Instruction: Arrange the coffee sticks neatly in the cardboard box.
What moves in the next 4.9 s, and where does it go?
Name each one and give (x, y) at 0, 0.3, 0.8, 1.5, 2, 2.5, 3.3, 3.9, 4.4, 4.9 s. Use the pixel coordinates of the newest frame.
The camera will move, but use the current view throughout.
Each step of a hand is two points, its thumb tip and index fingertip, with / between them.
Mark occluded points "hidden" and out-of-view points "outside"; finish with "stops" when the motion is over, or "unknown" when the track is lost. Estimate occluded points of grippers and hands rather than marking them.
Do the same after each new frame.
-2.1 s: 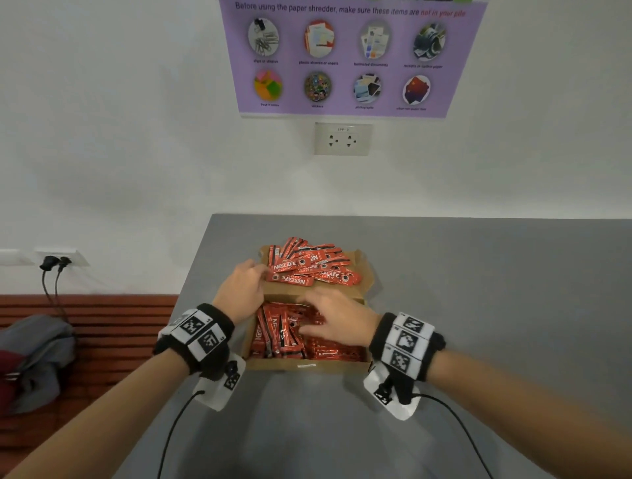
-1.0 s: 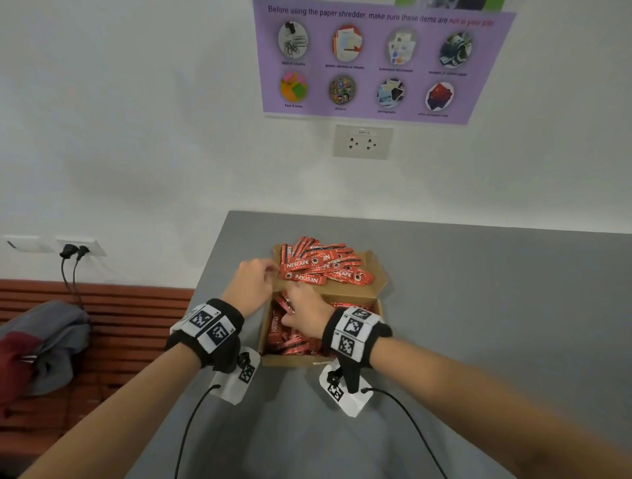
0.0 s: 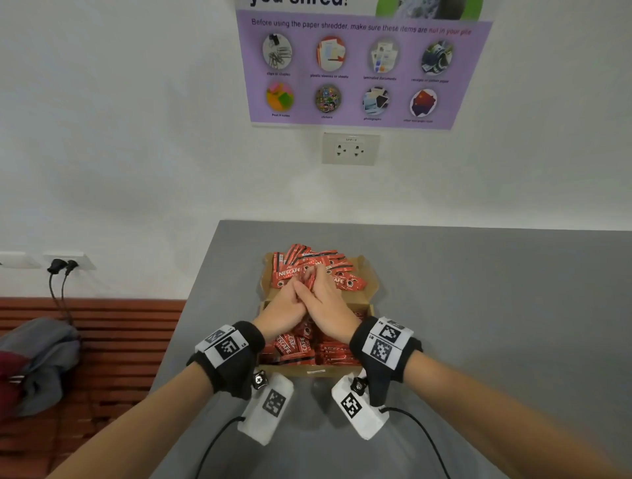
bunch of red coffee sticks: (293, 347) (293, 347) (293, 347) (293, 347) (279, 336) (284, 335) (291, 332) (305, 332) (304, 328) (304, 324)
small bunch of red coffee sticks: hidden hidden hidden hidden hidden hidden (329, 268) (357, 299) stops
left hand: (313, 296)/(319, 279) (280, 275)/(275, 279) (269, 298)/(272, 300) (282, 272)/(281, 261) (276, 286)/(274, 281) (274, 293)/(278, 284) (297, 332)/(304, 310) (313, 333)/(289, 312) (304, 337)/(293, 329) (293, 326)/(292, 324)
right hand: (295, 279)/(303, 284) (297, 305)/(295, 302) (288, 322)/(281, 314) (311, 270)/(308, 264) (284, 353)/(299, 327) (281, 358)/(268, 326) (317, 274)/(329, 280) (356, 309)/(364, 311) (363, 313)/(367, 311) (363, 311)/(366, 311)

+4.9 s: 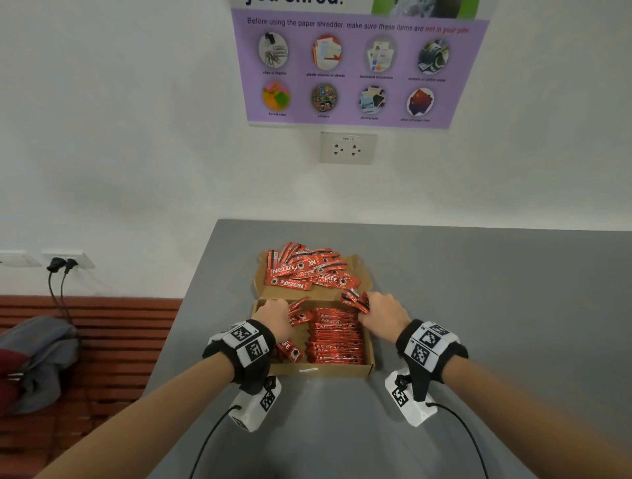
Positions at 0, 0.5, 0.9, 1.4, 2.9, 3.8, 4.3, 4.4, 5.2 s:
bunch of red coffee sticks: (295, 324) (281, 294) (285, 296) (285, 297) (279, 283) (261, 292) (260, 293) (260, 292) (260, 277)
small bunch of red coffee sticks: (355, 300) (348, 288) (323, 307) (319, 307) (321, 296) (271, 310) (274, 308) (274, 308) (277, 313)
left hand: (289, 326)/(287, 323) (285, 301)/(279, 299) (293, 300)/(289, 299) (294, 301)/(290, 296) (294, 284)/(297, 279) (262, 302)/(260, 299) (264, 302)/(260, 295) (265, 300)/(261, 296) (288, 278)/(286, 273)
right hand: (359, 311)/(362, 311) (346, 301)/(350, 293) (328, 310)/(332, 308) (324, 315)/(331, 304) (314, 300)/(316, 297) (286, 301)/(286, 294) (291, 295)/(290, 292) (288, 299)/(291, 294) (295, 299)/(304, 285)

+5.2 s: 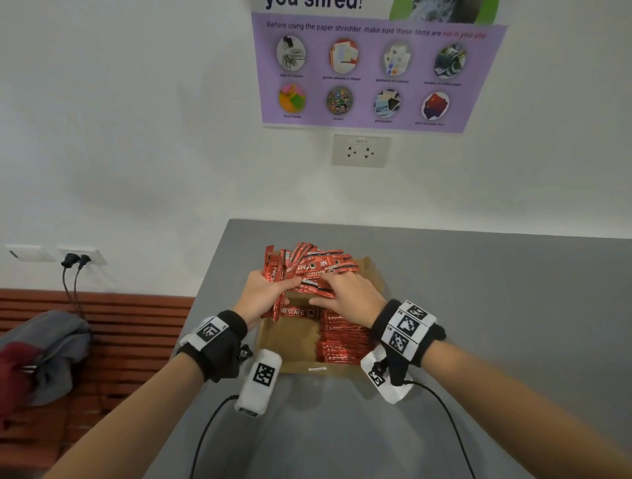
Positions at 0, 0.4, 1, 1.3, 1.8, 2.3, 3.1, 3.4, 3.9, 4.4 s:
bunch of red coffee sticks: (274, 277) (266, 282) (258, 281) (262, 280) (268, 285) (257, 286) (263, 289) (266, 287) (265, 279) (265, 277)
left hand: (301, 279)/(299, 274) (291, 285)/(286, 275) (285, 268)/(290, 277) (288, 283)/(283, 272) (290, 293)/(284, 288) (273, 291)/(269, 293) (282, 293)/(275, 289) (284, 291)/(278, 286) (292, 282)/(289, 280) (294, 289)/(294, 291)
right hand: (307, 300)/(317, 286) (338, 278)/(341, 276) (338, 290)/(311, 273) (340, 265)/(342, 266) (313, 305)/(316, 301) (313, 304)/(318, 303) (313, 297)/(310, 299) (310, 298)/(309, 298) (296, 294)/(306, 283) (314, 280)/(306, 273)

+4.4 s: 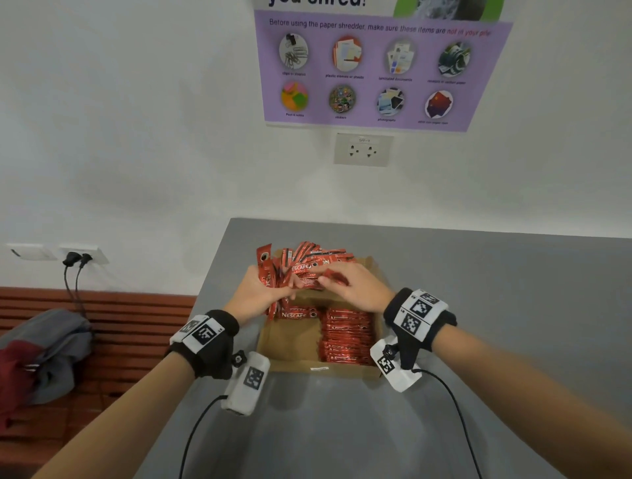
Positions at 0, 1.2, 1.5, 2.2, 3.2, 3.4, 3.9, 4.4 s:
bunch of red coffee sticks: (268, 277) (271, 290) (270, 289) (264, 279) (261, 282) (264, 288) (265, 276) (256, 284)
left hand: (297, 288)/(297, 291) (286, 299)/(281, 296) (285, 299)/(281, 294) (288, 281)/(284, 278) (288, 289)/(281, 284) (285, 298)/(280, 294) (293, 279)/(293, 281) (272, 289)/(268, 291)
right hand: (316, 279)/(308, 273) (301, 311)/(305, 301) (300, 311)/(299, 300) (307, 307)/(312, 287) (315, 300)/(314, 297) (310, 305)/(313, 304) (301, 296)/(305, 295) (306, 309)/(312, 306)

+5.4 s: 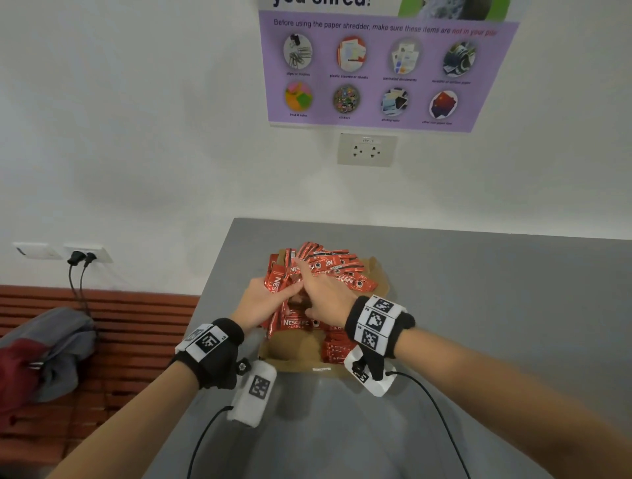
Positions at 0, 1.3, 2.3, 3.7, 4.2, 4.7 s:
left hand: (300, 284)/(298, 290) (299, 293)/(298, 290) (286, 295)/(280, 291) (289, 281)/(286, 276) (303, 296)/(299, 290) (310, 287)/(305, 281)
right hand: (308, 307)/(296, 259) (300, 305)/(306, 295) (304, 318)/(307, 319) (320, 299)/(321, 287) (310, 292)/(317, 270) (300, 314)/(294, 246)

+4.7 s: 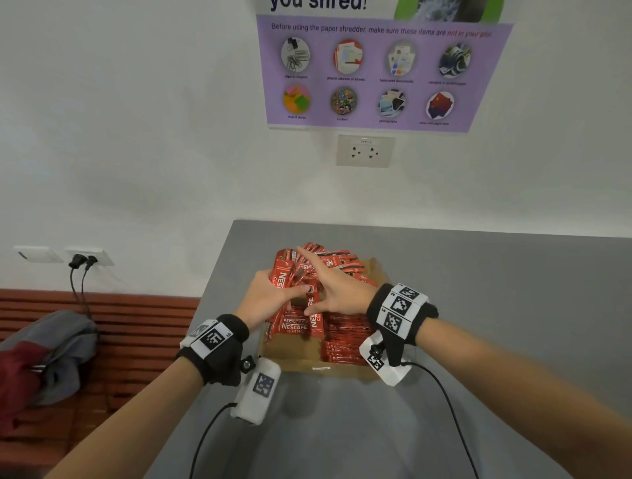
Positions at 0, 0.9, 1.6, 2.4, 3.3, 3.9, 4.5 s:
bunch of red coffee sticks: (281, 278) (275, 282) (255, 279) (281, 283) (271, 272) (277, 282) (266, 283)
left hand: (310, 286)/(305, 281) (299, 287)/(294, 287) (274, 276)/(274, 276) (301, 295)/(301, 293) (295, 275)/(294, 272) (310, 296)/(306, 288) (296, 284)/(293, 281)
right hand: (300, 314)/(294, 247) (304, 272)/(305, 244) (300, 326)/(301, 323) (299, 310)/(295, 238) (312, 265)/(318, 271) (321, 282)/(301, 270) (299, 287)/(298, 287)

